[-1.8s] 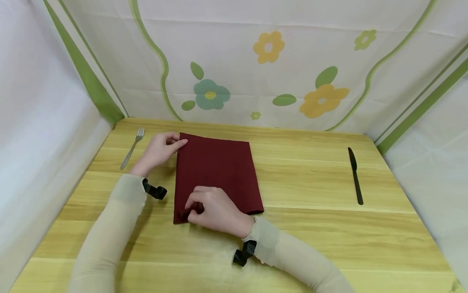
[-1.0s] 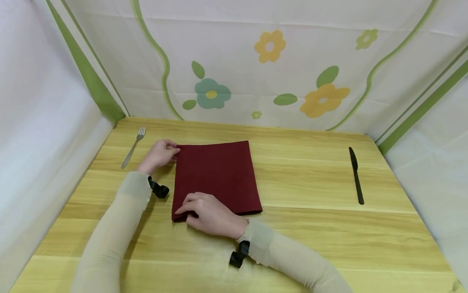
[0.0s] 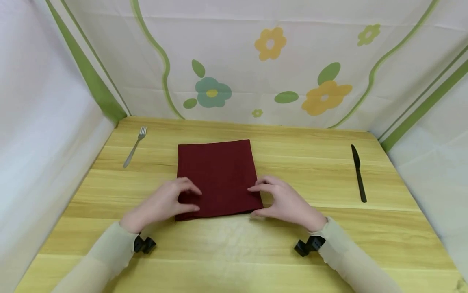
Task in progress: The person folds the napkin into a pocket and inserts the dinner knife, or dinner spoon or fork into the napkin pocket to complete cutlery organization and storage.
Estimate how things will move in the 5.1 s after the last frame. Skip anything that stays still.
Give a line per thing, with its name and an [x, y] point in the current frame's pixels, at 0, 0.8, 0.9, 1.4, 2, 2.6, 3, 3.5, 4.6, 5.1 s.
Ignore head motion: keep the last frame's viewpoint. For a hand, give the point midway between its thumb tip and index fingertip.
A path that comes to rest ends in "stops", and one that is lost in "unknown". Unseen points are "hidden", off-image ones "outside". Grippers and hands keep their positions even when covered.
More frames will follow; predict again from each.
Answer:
dark red cloth napkin: [218, 177] [238, 171] [245, 170] [260, 170] [260, 170] [256, 173] [256, 175] [253, 178] stops
left hand: [198, 202] [207, 203] [213, 200] [229, 200] [223, 202] [219, 208] [216, 210] [220, 191] [221, 144] [221, 145]
right hand: [249, 205] [276, 204] [283, 204] [298, 205] [299, 206] [297, 208] [297, 213] [294, 203] [282, 147] [284, 150]

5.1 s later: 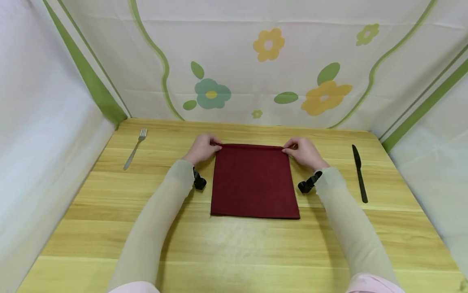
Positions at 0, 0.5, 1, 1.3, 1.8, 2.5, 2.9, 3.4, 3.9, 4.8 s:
left hand: [221, 146] [220, 148] [215, 147] [214, 146] [215, 150] [215, 151] [213, 152] [208, 162] [208, 180] [215, 201]
right hand: [284, 150] [286, 149] [290, 158] [295, 172] [299, 203] [299, 212] [304, 203] [310, 176] [298, 151] [284, 133]

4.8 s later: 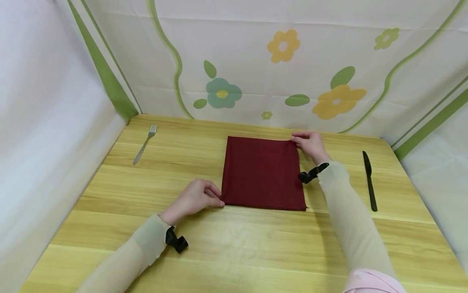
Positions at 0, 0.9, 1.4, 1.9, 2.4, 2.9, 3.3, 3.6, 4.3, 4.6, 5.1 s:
left hand: [222, 201] [252, 176] [286, 188] [299, 204] [298, 207] [299, 204] [299, 203] [299, 201] [296, 202] [293, 198] [272, 176]
right hand: [294, 136] [312, 145] [315, 173] [314, 198] [309, 205] [306, 198] [303, 204] [302, 204] [301, 205] [302, 204] [305, 206]

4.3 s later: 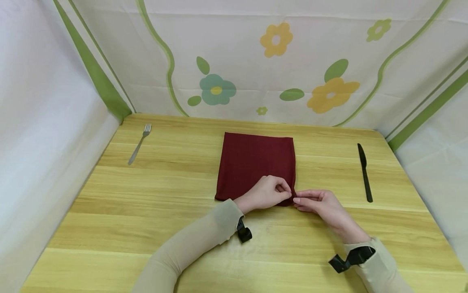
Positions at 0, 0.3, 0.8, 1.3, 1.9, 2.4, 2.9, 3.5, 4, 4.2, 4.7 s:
left hand: [292, 197] [289, 192] [268, 172] [240, 149] [229, 131] [227, 130] [225, 130] [216, 144] [215, 177] [215, 188] [217, 197]
right hand: [297, 200] [299, 199] [301, 200] [302, 201] [302, 201] [302, 204] [307, 199] [315, 169] [311, 151] [308, 144] [295, 137]

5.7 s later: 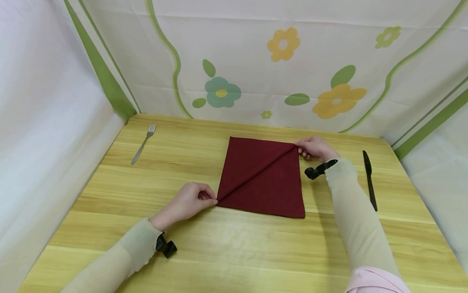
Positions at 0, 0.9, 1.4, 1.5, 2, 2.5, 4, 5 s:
left hand: [215, 204] [215, 202] [211, 205] [211, 205] [211, 203] [217, 202] [225, 138] [230, 144]
right hand: [297, 146] [292, 146] [292, 147] [292, 147] [295, 146] [295, 147] [240, 188] [218, 213]

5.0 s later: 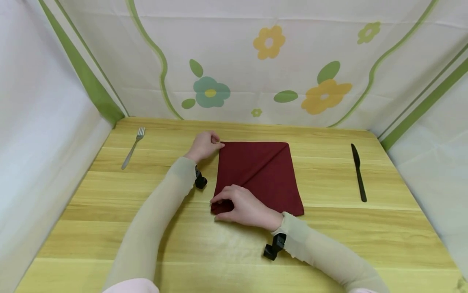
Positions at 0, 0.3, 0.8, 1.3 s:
right hand: [212, 213] [210, 214] [214, 211] [222, 211]

